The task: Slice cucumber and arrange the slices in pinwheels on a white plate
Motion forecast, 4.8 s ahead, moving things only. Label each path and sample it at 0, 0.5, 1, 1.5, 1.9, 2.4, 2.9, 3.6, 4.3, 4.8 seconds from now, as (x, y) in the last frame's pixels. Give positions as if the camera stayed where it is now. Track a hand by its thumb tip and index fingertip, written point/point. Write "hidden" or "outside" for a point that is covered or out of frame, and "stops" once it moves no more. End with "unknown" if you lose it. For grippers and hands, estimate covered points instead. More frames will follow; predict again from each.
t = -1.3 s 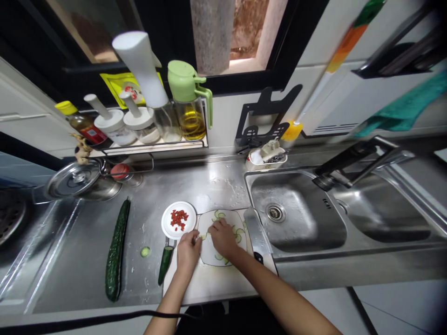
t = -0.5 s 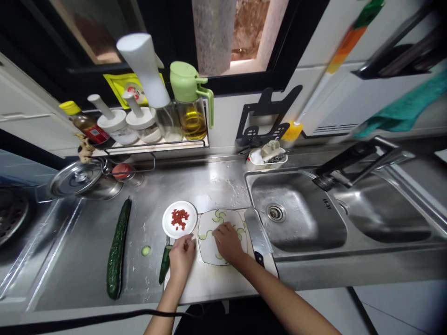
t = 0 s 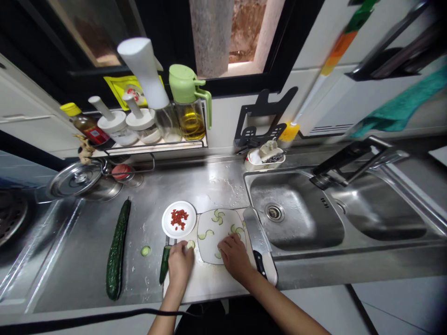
thin cucumber slice: (191, 245) (193, 246) (210, 246) (210, 246) (208, 240) (206, 232) (205, 231) stops
left hand: (188, 248)/(187, 243) (192, 246)/(190, 247) (210, 249)/(208, 250) (209, 242)/(209, 244) (208, 240)/(207, 238) (202, 231)/(203, 232) (202, 229)/(204, 231) (201, 229)/(204, 224) (193, 229)/(196, 229) (175, 231)/(174, 230)
right hand: (223, 247)/(218, 249) (221, 249)/(216, 249) (215, 249)/(213, 252) (217, 250)/(215, 253) (218, 248)/(215, 250) (212, 238)/(208, 241) (211, 236)/(209, 240) (211, 235)/(208, 238) (213, 239)/(211, 241) (217, 246)/(214, 249)

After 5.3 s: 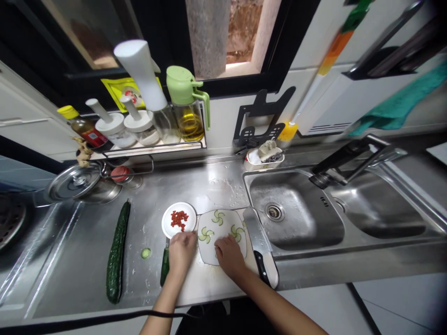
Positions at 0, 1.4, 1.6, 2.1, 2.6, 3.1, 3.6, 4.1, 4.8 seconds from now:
left hand: (192, 234)/(193, 237) (203, 236)/(206, 237) (204, 236)/(206, 236) (182, 236)/(183, 236) (181, 232)/(181, 234) (194, 227)/(195, 230) (217, 218)/(218, 221) (217, 218)/(218, 219) (216, 218)/(218, 217)
right hand: (219, 246)/(215, 248) (211, 238)/(206, 238) (212, 237)/(207, 236) (216, 238)/(210, 235) (217, 243)/(211, 240) (223, 239)/(217, 237) (227, 226)/(222, 223) (226, 224)/(220, 219) (226, 223)/(221, 219)

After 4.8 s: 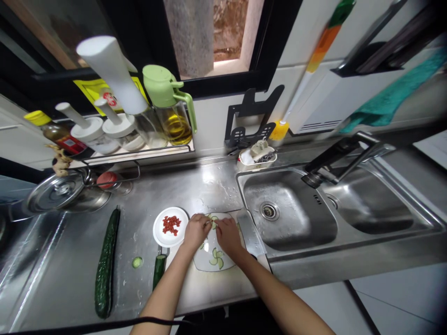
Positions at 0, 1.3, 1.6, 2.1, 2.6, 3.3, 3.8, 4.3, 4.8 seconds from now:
left hand: (209, 222)/(211, 221) (173, 236)/(175, 237) (173, 237)/(175, 238) (201, 239)/(203, 240) (227, 239)/(229, 241) (228, 236)/(228, 239) (209, 237)/(213, 237) (170, 238)/(171, 236) (172, 234)/(173, 233)
right hand: (219, 227)/(214, 222) (219, 245)/(214, 241) (219, 246)/(214, 242) (237, 246)/(231, 244) (240, 247)/(235, 244) (237, 243)/(231, 239) (238, 245)/(232, 242) (231, 250)/(225, 249) (227, 253)/(223, 253)

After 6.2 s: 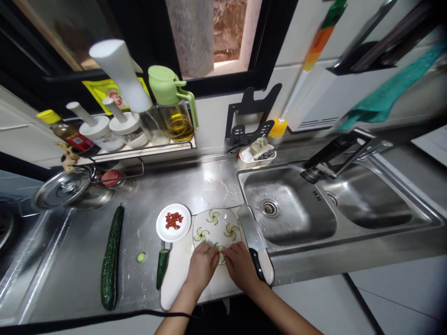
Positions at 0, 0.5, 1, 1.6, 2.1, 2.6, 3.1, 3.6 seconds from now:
left hand: (216, 252)/(218, 256) (215, 253)/(217, 251) (216, 254)/(219, 254) (194, 252)/(194, 246) (202, 251)/(199, 246) (204, 251)/(200, 249) (201, 260)/(196, 257) (201, 264)/(194, 262)
right hand: (227, 255)/(221, 254) (226, 254)/(220, 253) (226, 256)/(220, 254) (244, 248)/(237, 243) (244, 246)/(238, 238) (242, 244)/(238, 241) (238, 249)/(241, 242) (234, 255)/(239, 238)

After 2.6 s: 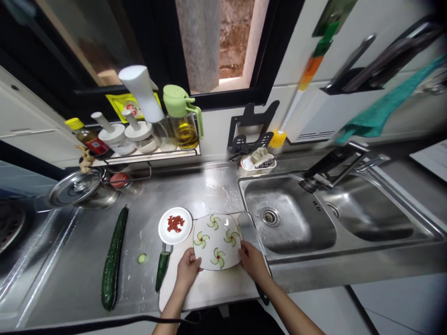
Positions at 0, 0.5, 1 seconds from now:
left hand: (204, 255)/(199, 253) (201, 262)/(196, 260) (200, 265)/(193, 264)
right hand: (241, 250)/(237, 247) (237, 253)/(240, 247) (233, 259)/(238, 243)

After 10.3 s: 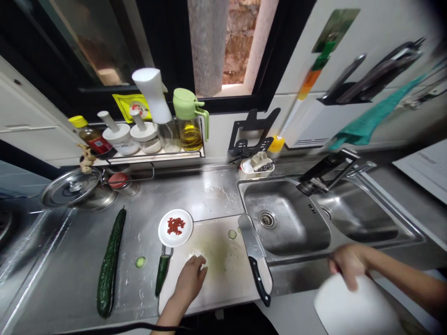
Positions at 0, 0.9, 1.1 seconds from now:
white square plate: (355, 309) (217, 198) (217, 199)
right hand: (310, 227)/(307, 231) (226, 199)/(228, 194) (226, 199)/(227, 196)

